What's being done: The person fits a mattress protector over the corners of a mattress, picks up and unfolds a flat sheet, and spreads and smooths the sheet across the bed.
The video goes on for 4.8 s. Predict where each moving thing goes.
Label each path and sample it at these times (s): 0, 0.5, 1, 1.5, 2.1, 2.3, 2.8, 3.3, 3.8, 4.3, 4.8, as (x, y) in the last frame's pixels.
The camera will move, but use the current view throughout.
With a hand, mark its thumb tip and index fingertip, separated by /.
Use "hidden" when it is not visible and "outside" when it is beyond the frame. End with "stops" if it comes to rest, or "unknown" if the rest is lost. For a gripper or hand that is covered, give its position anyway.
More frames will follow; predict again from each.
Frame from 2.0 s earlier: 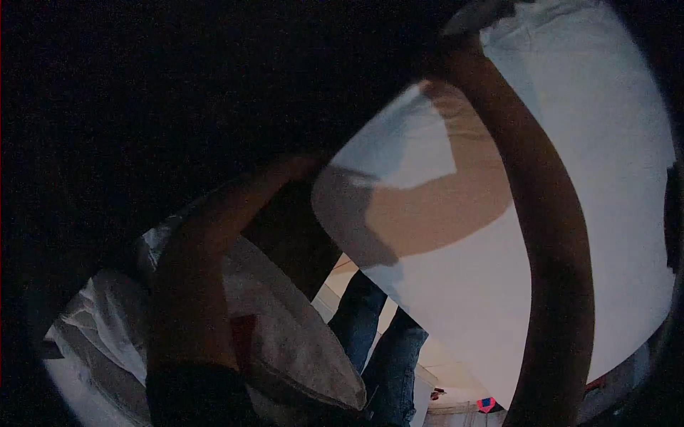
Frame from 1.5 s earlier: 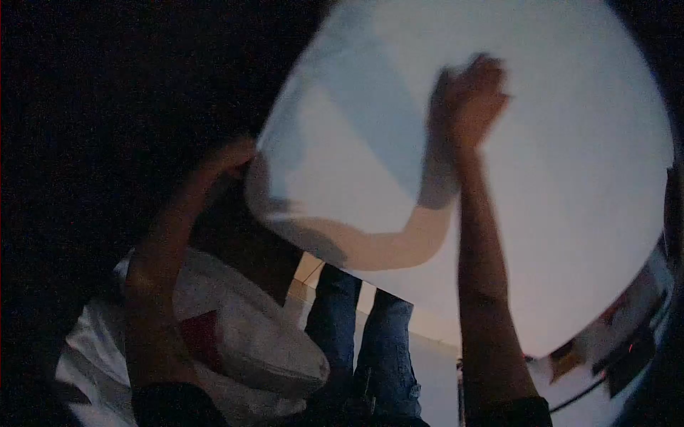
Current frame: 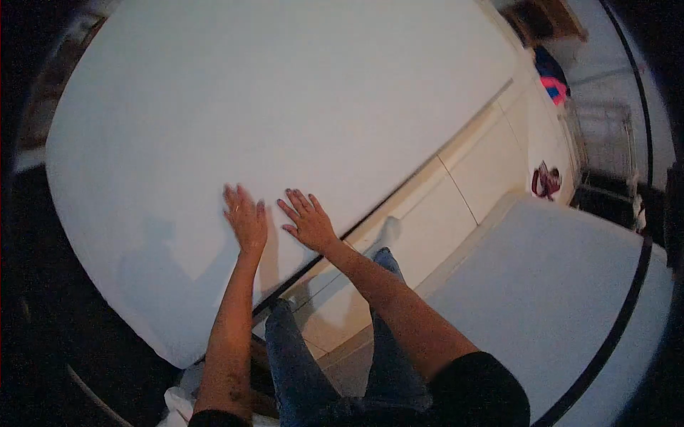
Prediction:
white fitted mattress protector: (278, 96) (391, 39) (432, 12) outside (232, 85) stops
left hand: (261, 203)/(240, 186) (414, 158)/(384, 124) (404, 147)/(381, 129) (489, 34)/(475, 12) (493, 34)/(471, 14) (492, 28)/(468, 13) outside outside outside outside outside
right hand: (287, 228)/(285, 200) (497, 103)/(498, 105) (507, 79)/(493, 73) (500, 79)/(493, 84) (498, 18)/(489, 12) outside outside outside outside outside outside

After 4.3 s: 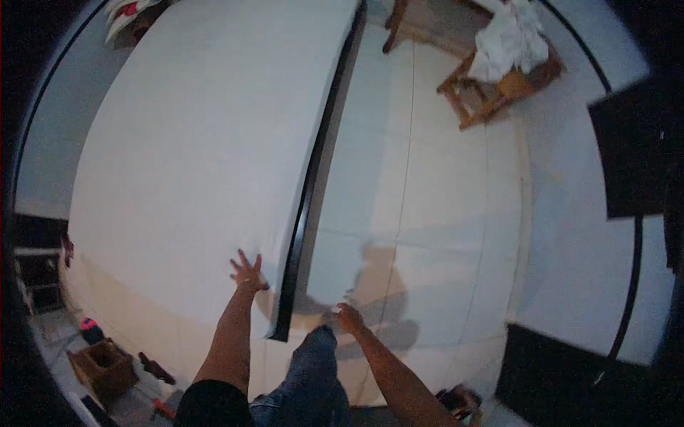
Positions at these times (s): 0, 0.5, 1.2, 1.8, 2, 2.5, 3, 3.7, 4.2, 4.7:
white fitted mattress protector: (198, 149) (198, 149) (198, 149) (251, 21) (250, 23) (247, 36) (268, 12) (269, 10) outside (249, 1)
left hand: (270, 290)/(258, 257) (307, 211)/(299, 210) (305, 51)/(298, 55) (329, 15)/(312, 14) (329, 16)/(313, 16) outside outside outside outside outside
right hand: (333, 320)/(334, 310) (411, 208)/(413, 205) (373, 13)/(377, 16) outside outside/(333, 1) (352, 6)/(352, 7) (361, 1)/outside outside outside outside

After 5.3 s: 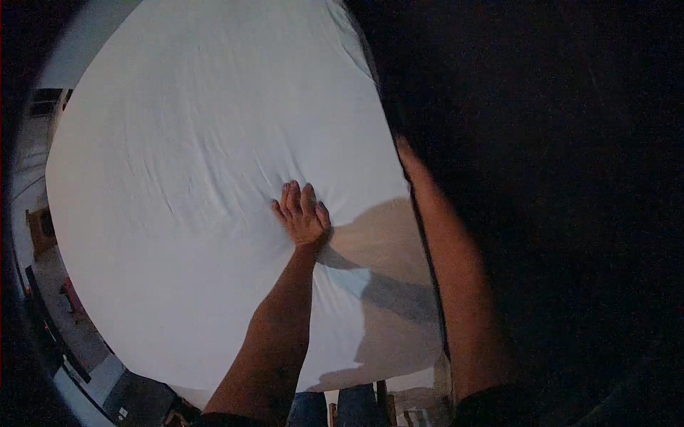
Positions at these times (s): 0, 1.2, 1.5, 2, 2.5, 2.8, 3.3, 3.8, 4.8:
white fitted mattress protector: (198, 203) (227, 249) (258, 289) (285, 318) (275, 327) (287, 336) (287, 351) (267, 339) (235, 362)
left hand: (318, 206)/(307, 186) (320, 218)/(310, 201) (320, 232)/(311, 217) (438, 343)/(446, 330) (380, 372)/(390, 366) (351, 407)/(358, 399) (371, 369)/(366, 355) (333, 383)/(328, 373) (293, 382)/(283, 373)
right hand: (392, 133)/(389, 135) (440, 315)/(442, 307) (439, 339)/(436, 334) (442, 333)/(427, 329) (435, 339)/(429, 334) (411, 362)/(406, 351) (416, 358)/(408, 347) (343, 365)/(349, 356) (310, 378)/(314, 374)

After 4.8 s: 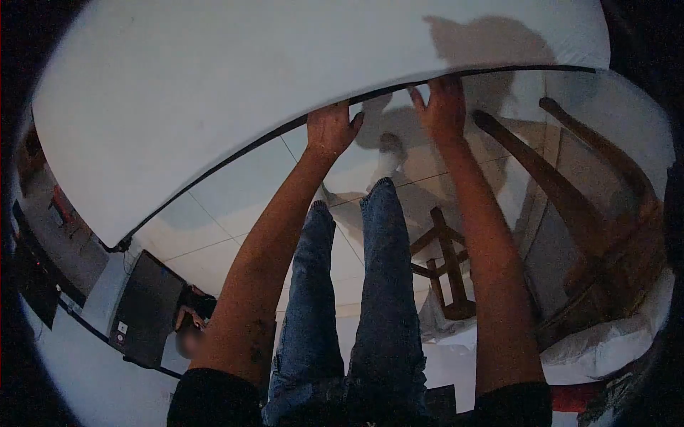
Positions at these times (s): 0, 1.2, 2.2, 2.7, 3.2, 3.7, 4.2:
white fitted mattress protector: (235, 48) (270, 6) (270, 6) outside hidden hidden hidden
left hand: (367, 114)/(346, 88) (248, 174)/(238, 161) outside outside (359, 59)/(401, 17) (247, 71)/(242, 19) (139, 79)/(126, 64)
right hand: (415, 88)/(428, 70) (269, 166)/(263, 147) outside (610, 46)/(616, 42) outside outside outside

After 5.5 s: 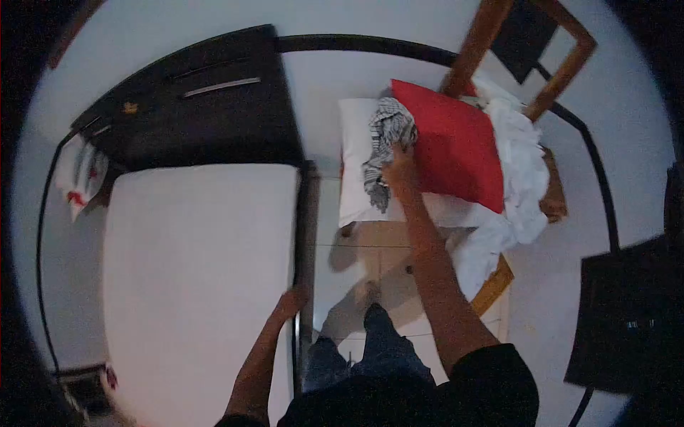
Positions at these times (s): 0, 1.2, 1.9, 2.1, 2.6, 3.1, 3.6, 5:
white flat sheet: (516, 197) (516, 197) (516, 197) (518, 175) (539, 192) (564, 237) (384, 327) (235, 342)
black and white checked scarf: (387, 144) (319, 199) (486, 115) (479, 117) (505, 115) (475, 125) stops
left hand: (308, 296)/(308, 288) (325, 263)/(332, 253) (489, 150)/(488, 126) (486, 154)/(485, 131) (517, 143)/(520, 114) (565, 258)/(569, 220) (351, 365)/(322, 334) (233, 419)/(232, 419)
right hand: (384, 162)/(397, 142) (334, 269)/(347, 250) (487, 175)/(499, 160) (523, 188)/(538, 185) (587, 202)/(586, 198) (576, 241)/(572, 229) (370, 398)/(358, 361) (243, 327)/(247, 318)

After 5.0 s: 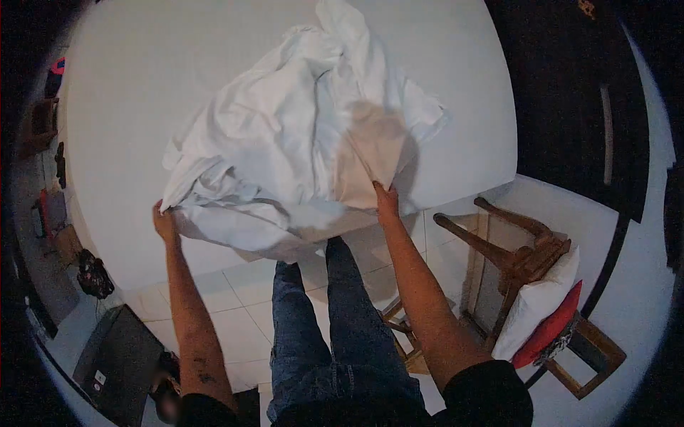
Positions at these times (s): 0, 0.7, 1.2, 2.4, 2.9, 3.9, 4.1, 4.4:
white flat sheet: (299, 144) (308, 132) (305, 121) (291, 125) (269, 130) (274, 151) (281, 155) (271, 156)
left hand: (170, 204)/(166, 200) (294, 159)/(268, 137) (184, 147)/(162, 137) (282, 214)/(271, 187) (334, 166)/(328, 162) (276, 210)/(277, 190) (201, 162)/(174, 136) (244, 214)/(222, 198)
right hand: (372, 182)/(379, 178) (429, 110)/(445, 103) (430, 105)/(439, 106) (396, 105)/(397, 105) (355, 146)/(351, 144) (306, 159)/(308, 150) (338, 174)/(338, 166) (327, 160)/(341, 138)

